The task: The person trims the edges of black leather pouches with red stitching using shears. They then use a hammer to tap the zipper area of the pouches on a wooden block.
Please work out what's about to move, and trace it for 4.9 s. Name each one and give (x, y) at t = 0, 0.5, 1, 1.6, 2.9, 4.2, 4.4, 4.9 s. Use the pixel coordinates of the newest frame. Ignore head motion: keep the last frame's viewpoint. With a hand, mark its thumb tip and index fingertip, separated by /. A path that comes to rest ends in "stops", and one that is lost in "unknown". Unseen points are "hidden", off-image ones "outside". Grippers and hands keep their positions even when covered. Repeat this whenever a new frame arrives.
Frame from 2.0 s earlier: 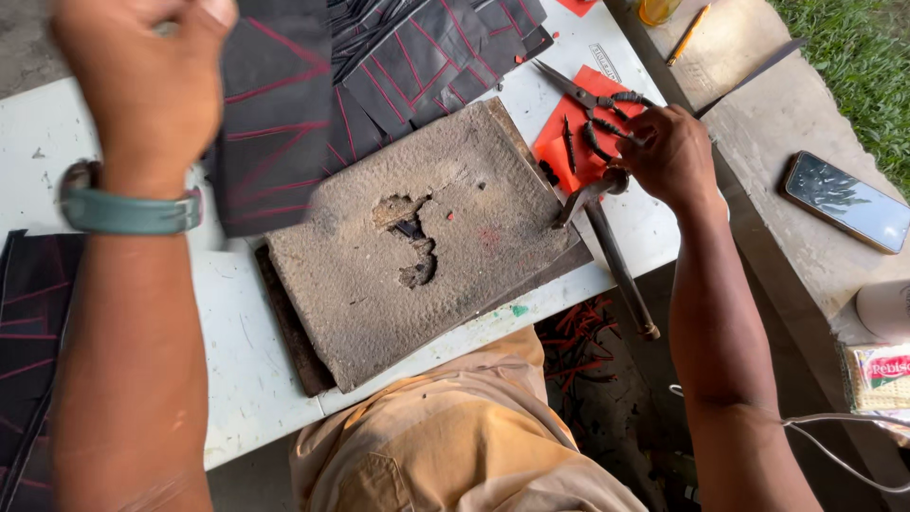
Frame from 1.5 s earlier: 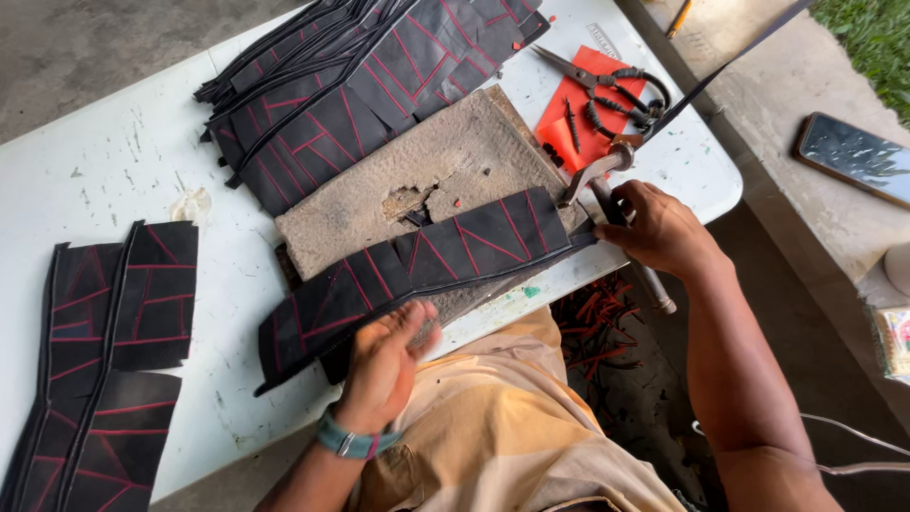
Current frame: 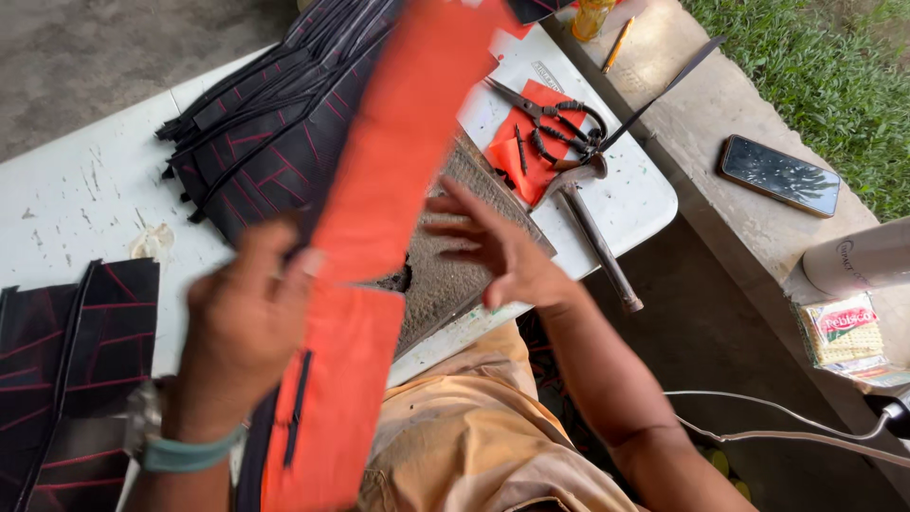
black leather pouch panel with red stitching and orange lining: (355, 270) (394, 292) (381, 184) (376, 156) (386, 166) (387, 191) (393, 211) (384, 215)
left hand: (314, 270)/(302, 238) (322, 382)/(359, 355) (346, 210)/(333, 222) (367, 228)/(349, 188) (374, 233)/(332, 168) (361, 222)/(360, 211) (344, 209)/(349, 196) (334, 199)/(322, 169)
right hand: (502, 306)/(452, 187) (419, 233)/(412, 199) (420, 203)/(396, 174) (404, 214)/(398, 147) (401, 221)/(401, 179) (384, 266)/(399, 199) (383, 277)/(398, 216) (386, 281)/(398, 216)

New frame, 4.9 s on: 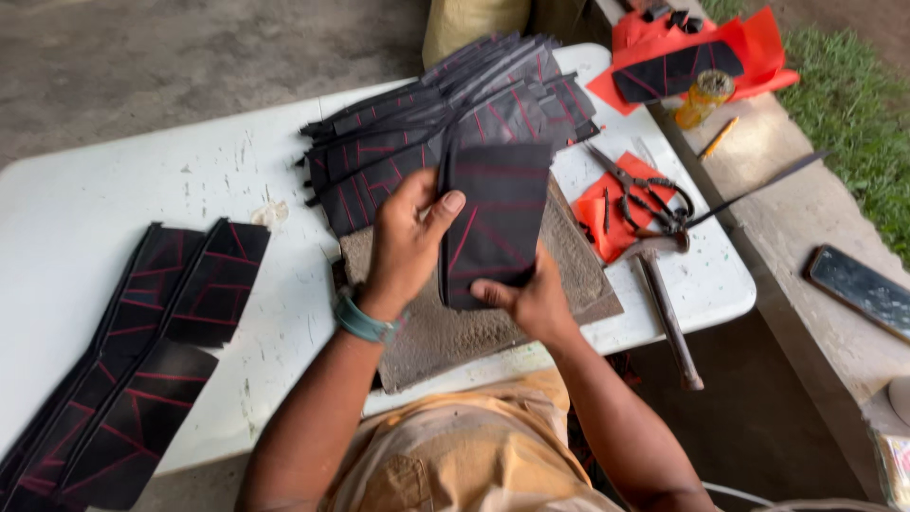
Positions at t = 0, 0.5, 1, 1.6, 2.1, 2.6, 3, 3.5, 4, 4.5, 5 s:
black leather pouch panel with red stitching and orange lining: (493, 223) (495, 183) (494, 182) (462, 234) (485, 222) (504, 258) (569, 221) (523, 168) (530, 158) (538, 161) (509, 228)
large shears with black wrapped handles: (636, 186) (636, 186) (636, 186) (636, 186) (626, 172) (638, 248) (665, 234) (602, 199) (605, 176) (598, 193) (607, 259)
left hand: (463, 198)/(456, 172) (468, 247)/(467, 216) (466, 219)/(462, 214) (458, 172)/(418, 202) (482, 220)/(476, 208) (542, 206)/(558, 173) (552, 219)/(579, 196) (493, 94)/(493, 88) (506, 209)/(492, 158) (508, 225)/(513, 174) (536, 153)/(501, 168)
right hand: (474, 283)/(500, 228) (491, 238)/(504, 190) (481, 259)/(507, 194) (541, 259)/(549, 227) (641, 204)/(656, 196) (626, 259)/(622, 254) (637, 281)/(615, 267) (551, 239)/(565, 225) (555, 205)/(567, 190) (533, 229)/(543, 198) (556, 280)/(573, 281)

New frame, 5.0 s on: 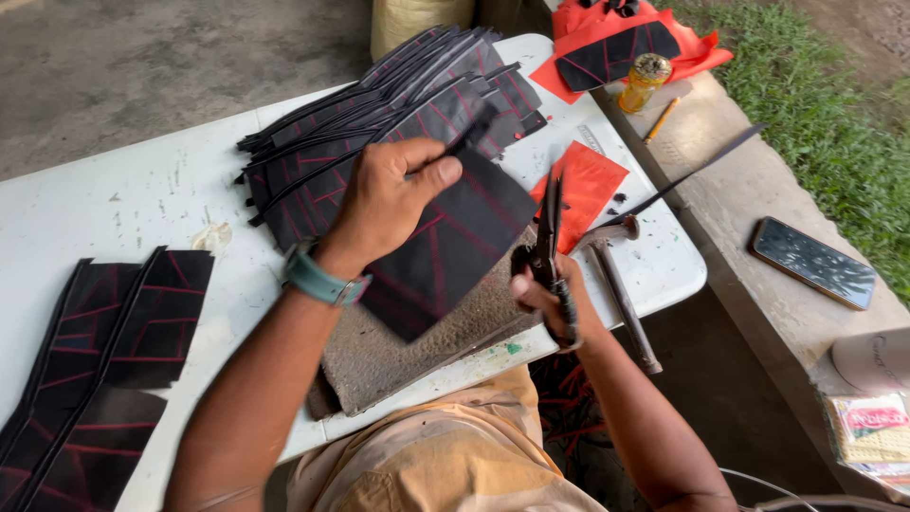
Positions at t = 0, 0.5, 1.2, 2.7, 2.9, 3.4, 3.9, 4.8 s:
black leather pouch panel with red stitching and orange lining: (448, 239) (453, 288) (463, 288) (477, 289) (476, 294) (480, 298) (471, 306) (442, 319)
large shears with black wrapped handles: (547, 259) (560, 266) (561, 270) (573, 265) (572, 267) (571, 260) (590, 247) (537, 289)
left hand: (463, 163)/(433, 179) (511, 233)/(524, 202) (512, 233)/(524, 206) (531, 232)/(541, 197) (528, 230)/(538, 197) (529, 233)/(537, 201) (521, 246)/(542, 217) (486, 257)/(500, 226)
right hand: (506, 282)/(526, 281) (538, 299)/(544, 278) (545, 307)/(559, 304) (553, 291)/(559, 304) (552, 302)/(534, 268) (537, 293)/(549, 304) (558, 287)/(553, 290) (517, 324)/(513, 279)

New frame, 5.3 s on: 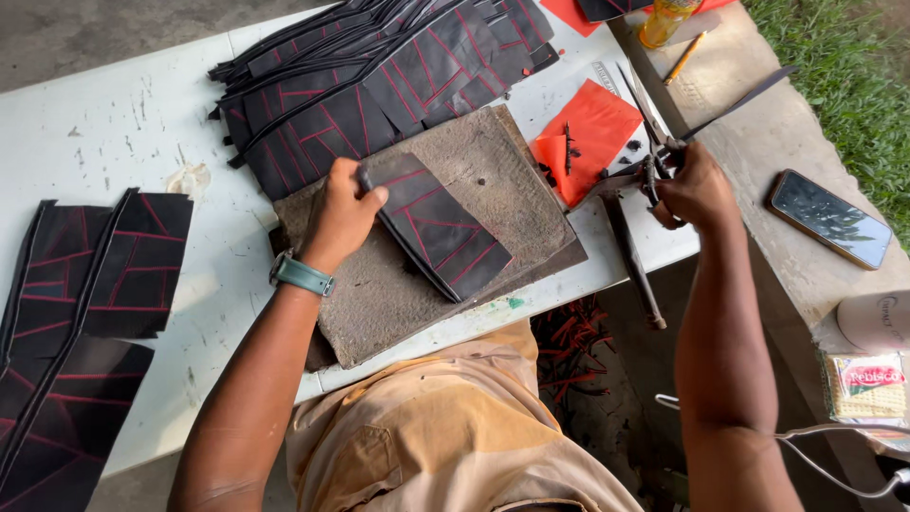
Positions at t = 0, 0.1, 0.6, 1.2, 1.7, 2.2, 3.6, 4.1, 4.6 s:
black leather pouch panel with red stitching and orange lining: (434, 228) (433, 230) (436, 223) (367, 142) (391, 288) (386, 282) (440, 239) (451, 230) (456, 230)
large shears with black wrapped handles: (657, 142) (653, 144) (645, 145) (631, 143) (619, 142) stops
metal hammer: (627, 246) (627, 246) (627, 246) (627, 246) (615, 223) (657, 167) (606, 202) (600, 197) (574, 203)
left hand: (387, 188)/(365, 166) (381, 198)/(339, 143) (405, 196)/(376, 171) (249, 190)/(205, 179) (273, 358)/(267, 318) (265, 362)/(263, 315) (331, 307)/(327, 261) (350, 298)/(344, 254) (354, 292)/(352, 248)
right hand: (640, 180)/(668, 172) (655, 187)/(675, 168) (648, 182)/(660, 150) (564, 157)/(590, 92) (614, 248)/(626, 202) (630, 176)/(651, 152) (588, 204)/(598, 206) (577, 205)/(587, 210) (545, 209)/(561, 212)

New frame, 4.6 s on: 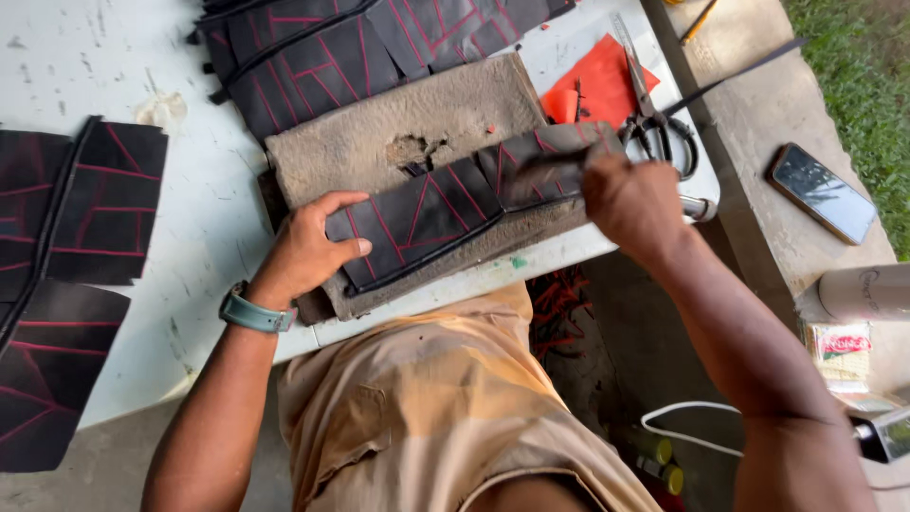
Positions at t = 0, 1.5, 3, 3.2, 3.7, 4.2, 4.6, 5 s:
black leather pouch panel with red stitching and orange lining: (476, 196) (478, 207) (506, 210) (506, 191) (505, 188) (388, 223) stops
metal hammer: (604, 178) (551, 200) (481, 262) (458, 242) (438, 247) (674, 151) (674, 188) (673, 190)
small dark metal punch: (577, 101) (577, 101) (577, 101) (577, 101) (577, 101) (577, 101) (561, 127) (546, 150)
left hand: (366, 254)/(365, 207) (380, 263)/(378, 213) (386, 261)/(386, 217) (384, 257)/(381, 213) (369, 258)/(384, 216) (256, 207)/(239, 144) (613, 115)/(607, 107) (624, 101)/(645, 89)
right hand: (574, 182)/(590, 186) (538, 205)/(544, 200) (475, 241)/(464, 227) (468, 245)/(459, 227) (446, 254)/(423, 234) (634, 168)/(643, 153) (644, 178)/(657, 173) (642, 182)/(659, 177)

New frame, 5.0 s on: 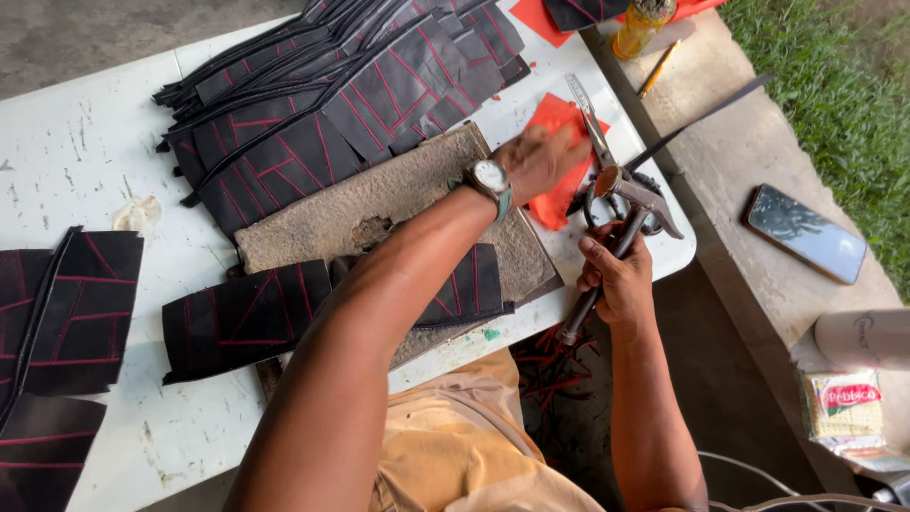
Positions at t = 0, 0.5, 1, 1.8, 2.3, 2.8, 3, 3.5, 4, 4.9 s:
black leather pouch panel with red stitching and orange lining: (327, 302) (321, 304) (323, 291) (320, 283) (319, 285) (319, 287) (319, 282) (323, 284) (380, 274) (431, 284)
metal hammer: (614, 249) (603, 258) (612, 251) (684, 180) (698, 173) (646, 145) (782, 180) (792, 238) (723, 207) (636, 217)
small dark metal punch: (484, 221) (464, 252) (476, 224) (475, 227) (486, 234) (498, 240) (508, 244) (507, 249) (545, 191) (414, 276)
left hand: (563, 153)/(582, 141) (485, 268)/(478, 259) (493, 237)/(484, 236) (490, 245)/(482, 238) (494, 253)/(485, 243) (499, 257)/(494, 241) (498, 261)/(504, 233) (498, 263)/(507, 236) (565, 189)/(549, 193) (421, 296)/(417, 288)
right hand: (585, 240)/(603, 232) (556, 273)/(583, 241) (580, 251)/(601, 238) (637, 198)/(672, 160) (643, 193)/(680, 159) (658, 171)/(667, 173) (743, 175)/(733, 176) (690, 222)/(696, 218) (687, 213)/(699, 212) (607, 233)/(622, 212)

